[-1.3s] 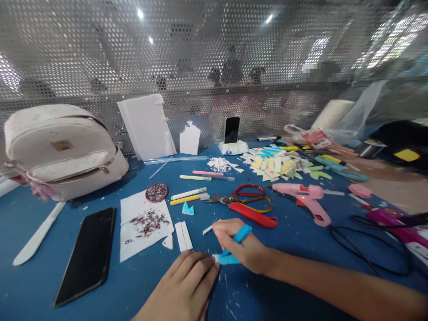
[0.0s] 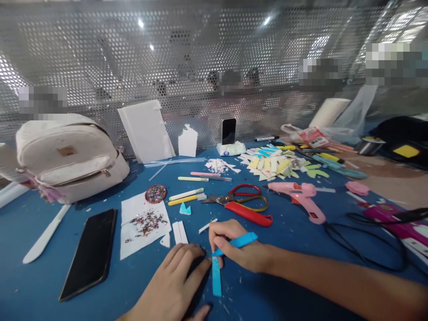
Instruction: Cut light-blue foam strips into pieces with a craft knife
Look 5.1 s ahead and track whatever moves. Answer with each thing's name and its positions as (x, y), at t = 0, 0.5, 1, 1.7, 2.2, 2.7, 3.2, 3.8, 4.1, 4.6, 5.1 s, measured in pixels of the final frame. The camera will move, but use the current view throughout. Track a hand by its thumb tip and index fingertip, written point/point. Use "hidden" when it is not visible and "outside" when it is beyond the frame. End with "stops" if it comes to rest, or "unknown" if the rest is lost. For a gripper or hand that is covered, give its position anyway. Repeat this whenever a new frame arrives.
blue pen-shaped craft tool: (235, 244) (242, 231) (240, 223) (233, 241) (234, 242) (235, 240) (234, 242) (234, 237) (235, 237) stops
light-blue strip with white end: (217, 276) (216, 275) (209, 260) stops
left hand: (209, 299)/(212, 261) (232, 309)/(213, 268) (198, 259)/(204, 255) (208, 259)/(206, 259) stops
right hand: (210, 239)/(218, 252) (225, 213)/(219, 230) (224, 206)/(221, 224) (210, 241)/(231, 242) (212, 238)/(231, 241) (212, 238)/(231, 243) (212, 237)/(230, 242) (212, 234)/(230, 241) (213, 233)/(229, 240) (214, 237)/(232, 241) (213, 237)/(231, 242)

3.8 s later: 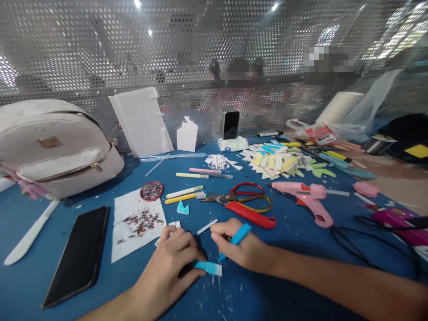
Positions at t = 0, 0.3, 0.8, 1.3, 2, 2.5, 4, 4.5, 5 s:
blue pen-shaped craft tool: (235, 242) (236, 242) (236, 244) (237, 246) (240, 252) (237, 244) (240, 252) (240, 249) (239, 244)
right hand: (212, 238)/(231, 247) (213, 237)/(231, 245) (213, 241)/(233, 247) (213, 241)/(232, 248) (212, 248)/(233, 252) (213, 239)/(233, 247) (213, 246)/(234, 252) (213, 244)/(234, 252) (212, 239)/(233, 250)

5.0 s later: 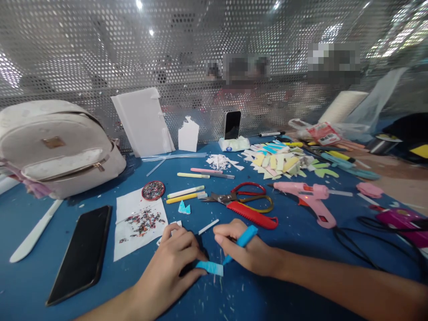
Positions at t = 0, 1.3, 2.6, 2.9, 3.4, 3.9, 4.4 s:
blue pen-shaped craft tool: (241, 244) (240, 242) (241, 254) (240, 253) (237, 249) (235, 247) (240, 240)
right hand: (214, 239)/(235, 250) (215, 233)/(234, 247) (213, 250)/(235, 255) (213, 247)/(234, 253) (212, 245)/(231, 254) (209, 240)/(228, 249) (215, 232)/(223, 247)

